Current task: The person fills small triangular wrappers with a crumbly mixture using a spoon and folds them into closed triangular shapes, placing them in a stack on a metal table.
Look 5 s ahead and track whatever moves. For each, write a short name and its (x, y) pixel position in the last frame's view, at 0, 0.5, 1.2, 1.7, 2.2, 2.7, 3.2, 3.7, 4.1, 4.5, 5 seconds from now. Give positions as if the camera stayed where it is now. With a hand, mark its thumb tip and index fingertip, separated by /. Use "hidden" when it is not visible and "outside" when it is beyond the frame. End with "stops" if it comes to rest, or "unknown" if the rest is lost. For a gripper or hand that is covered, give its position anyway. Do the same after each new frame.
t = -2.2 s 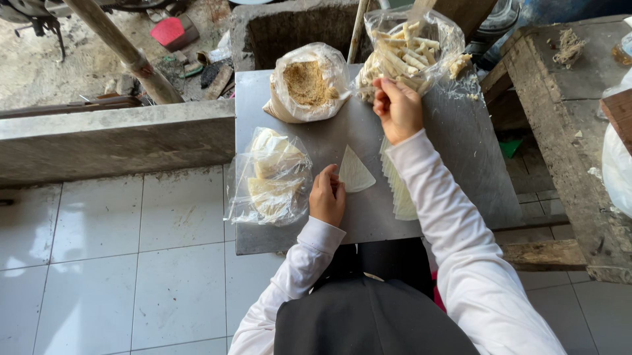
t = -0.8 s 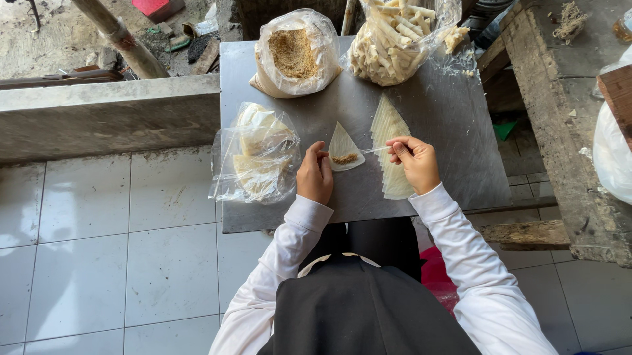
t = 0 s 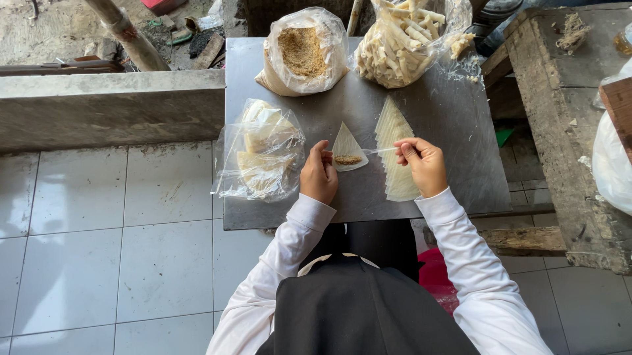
small white plastic spoon: (375, 151) (326, 50) (301, 65) stops
thin triangular pastry wrapper: (347, 150) (347, 150) (346, 151) (343, 146) (342, 147) (342, 148) (340, 146) stops
left hand: (324, 164)/(324, 142) (334, 162)/(326, 143) (340, 162)/(332, 143) (339, 162)/(333, 143) (338, 162)/(334, 144) (335, 166)/(337, 147) (334, 164)/(340, 149) (335, 160)/(338, 147) (335, 158)/(334, 146) (330, 152)/(333, 141) (338, 152)/(328, 140)
right hand: (403, 143)/(395, 143) (354, 55)/(348, 47) (364, 165)/(368, 159) (350, 162)/(351, 159) (351, 162)/(352, 156) (347, 161)/(347, 157) (345, 170)/(345, 161) (344, 167)/(344, 159) (343, 154)/(343, 153) (346, 151)/(347, 148) (342, 154)/(348, 151)

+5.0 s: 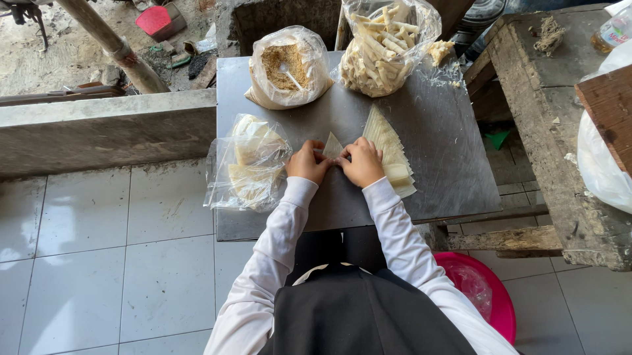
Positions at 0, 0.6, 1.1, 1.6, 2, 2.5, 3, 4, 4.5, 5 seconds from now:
thin triangular pastry wrapper: (333, 152) (330, 151) (334, 156) (335, 158) (336, 167) (335, 158) (351, 111) hidden hidden hidden
thin triangular pastry wrapper: (397, 174) (397, 174) (397, 174) (397, 174) (397, 174) (397, 174) (397, 174) (389, 172) (389, 176) (373, 126)
left hand: (332, 160)/(322, 149) (330, 160)/(321, 150) (328, 163)/(326, 153) (327, 164)/(327, 153) (330, 168)/(312, 144) (330, 143)/(316, 124) (347, 111)/(344, 102) (383, 188)/(367, 152) (384, 192)/(367, 153) (373, 182)/(341, 155)
right hand: (337, 162)/(343, 159) (336, 160)/(340, 156) (339, 163)/(341, 159) (340, 166)/(342, 163) (341, 166)/(351, 154) (338, 135)/(350, 130) (424, 169)/(425, 168) (400, 173)/(401, 161) (403, 174)/(404, 169) (389, 115)/(384, 110)

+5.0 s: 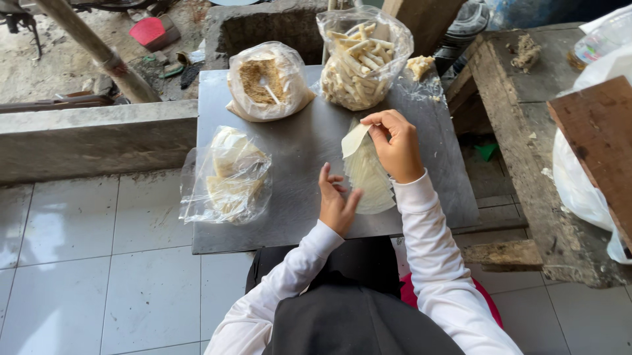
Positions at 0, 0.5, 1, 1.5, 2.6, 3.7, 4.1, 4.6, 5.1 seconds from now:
small white plastic spoon: (270, 91) (270, 91) (272, 91) (269, 79) (274, 92) (342, 176) stops
thin triangular pastry wrapper: (354, 140) (320, 172) stops
left hand: (358, 193)/(328, 166) (315, 181)/(298, 161) (316, 188)/(297, 164) (315, 188)/(297, 164) (313, 188)/(295, 165) (309, 182)/(292, 160) stops
right hand: (372, 129)/(367, 125) (335, 188)/(332, 175) (282, 109)/(285, 97) (272, 86)/(272, 77) (291, 91)/(286, 91) (366, 175)/(359, 173) (358, 181)/(350, 175) (355, 178)/(350, 171) (356, 175)/(350, 170)

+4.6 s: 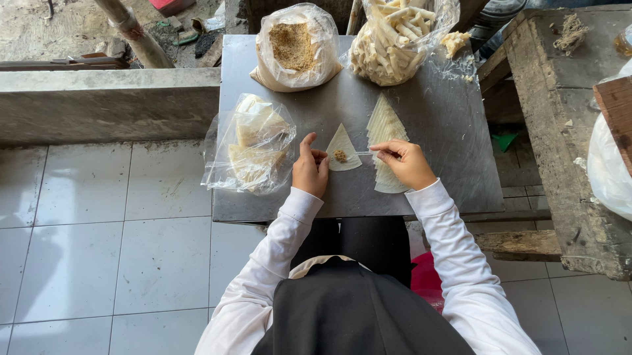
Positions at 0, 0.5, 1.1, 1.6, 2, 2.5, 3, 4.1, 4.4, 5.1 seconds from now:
small white plastic spoon: (359, 154) (360, 153) (359, 151) (358, 123) (306, 59) stops
left hand: (327, 158)/(312, 135) (325, 158)/(311, 135) (323, 157)/(310, 135) (320, 160)/(311, 136) (330, 160)/(314, 134) (335, 160)/(322, 132) (337, 162)/(324, 132) (330, 164)/(334, 141) (325, 164)/(334, 140) (334, 153)/(326, 137)
right hand: (377, 156)/(372, 148) (379, 152)/(373, 147) (376, 150)/(370, 145) (388, 125)/(382, 118) (323, 58)/(336, 32) (354, 163)/(362, 157) (355, 163)/(362, 161) (341, 169)/(339, 159) (341, 163)/(341, 158) (336, 153)/(346, 147)

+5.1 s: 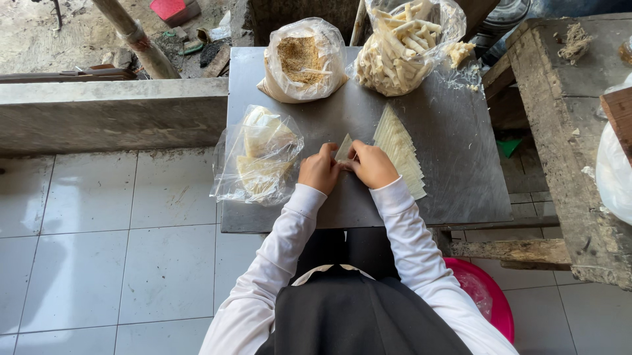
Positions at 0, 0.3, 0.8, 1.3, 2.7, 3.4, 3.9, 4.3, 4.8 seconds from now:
small white plastic spoon: (315, 71) (315, 71) (315, 71) (315, 71) (315, 71) (315, 71) (315, 71) (315, 71) (302, 69)
thin triangular pastry wrapper: (345, 154) (345, 154) (345, 153) (346, 156) (348, 164) (350, 157) (356, 152) (397, 12) hidden
left hand: (341, 163)/(334, 147) (341, 163)/(333, 142) (342, 161)/(339, 148) (340, 165)/(342, 156) (341, 167)/(340, 155) (340, 145)/(336, 126) (347, 156)/(341, 135) (375, 185)/(370, 158) (389, 190)/(391, 179)
right hand: (344, 163)/(353, 157) (346, 165)/(354, 160) (347, 162)/(353, 160) (350, 167)/(353, 163) (352, 171)/(355, 168) (355, 137)/(364, 133) (358, 146)/(359, 144) (380, 18)/(403, 5) (303, 67)/(304, 62)

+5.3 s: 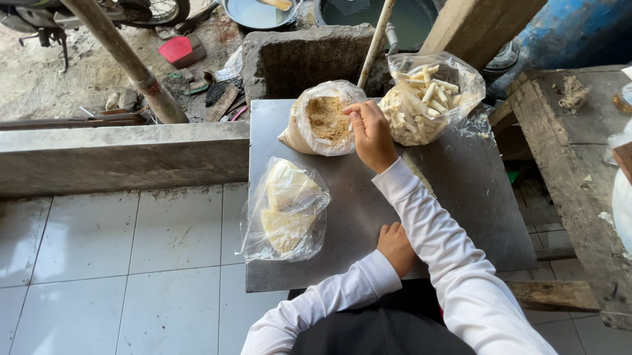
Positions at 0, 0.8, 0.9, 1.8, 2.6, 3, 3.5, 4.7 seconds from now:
small white plastic spoon: (343, 114) (364, 117) (380, 127) (441, 227) (406, 140) (355, 133) stops
left hand: (413, 249)/(417, 239) (412, 243)/(409, 223) (412, 244)/(410, 219) (413, 245)/(409, 219) (409, 249)/(407, 222) (408, 250)/(405, 222) (410, 244)/(407, 222) (424, 247)/(432, 225)
right hand: (354, 112)/(347, 112) (397, 116)/(386, 114) (418, 126)/(408, 125) (472, 226)/(462, 228) (443, 154)/(437, 140) (463, 199)/(464, 190) (449, 239)/(455, 239) (436, 243)/(435, 235)

